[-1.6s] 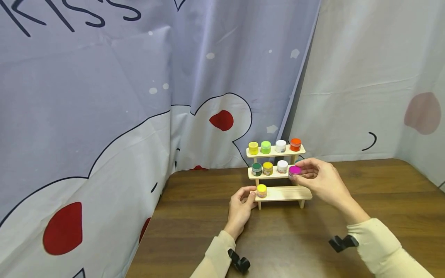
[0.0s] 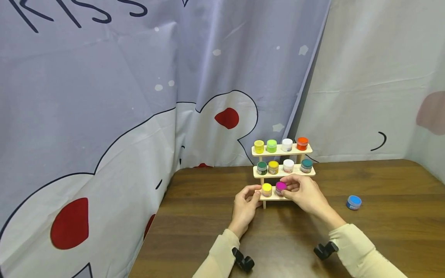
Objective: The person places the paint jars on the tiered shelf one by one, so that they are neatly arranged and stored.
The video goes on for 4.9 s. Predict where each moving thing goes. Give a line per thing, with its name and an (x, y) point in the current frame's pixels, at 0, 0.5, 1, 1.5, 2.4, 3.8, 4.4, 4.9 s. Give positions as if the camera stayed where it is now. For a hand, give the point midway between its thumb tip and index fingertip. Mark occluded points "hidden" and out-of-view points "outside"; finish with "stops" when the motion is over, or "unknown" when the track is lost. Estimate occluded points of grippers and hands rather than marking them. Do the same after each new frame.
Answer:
right hand: (277, 186) (278, 188) (278, 188) (277, 186) (315, 159) (356, 175) (350, 192) (348, 197)

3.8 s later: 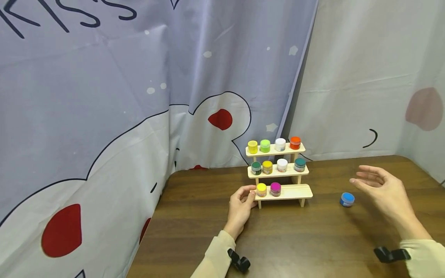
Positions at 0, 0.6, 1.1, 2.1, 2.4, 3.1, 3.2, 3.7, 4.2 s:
blue-lidded paint jar: (347, 200) (347, 200) (347, 199) (347, 199) (347, 199) (347, 200) (347, 199) (347, 193) (336, 168)
right hand: (348, 173) (344, 189) (341, 194) (341, 196) (341, 196) (341, 197) (341, 197) (340, 189) (331, 167)

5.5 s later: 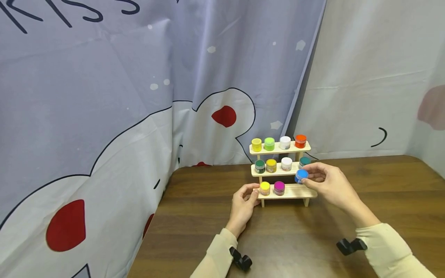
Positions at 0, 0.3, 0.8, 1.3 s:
blue-lidded paint jar: (302, 177) (298, 182) (294, 187) (294, 187)
right hand: (298, 175) (293, 179) (290, 184) (290, 185)

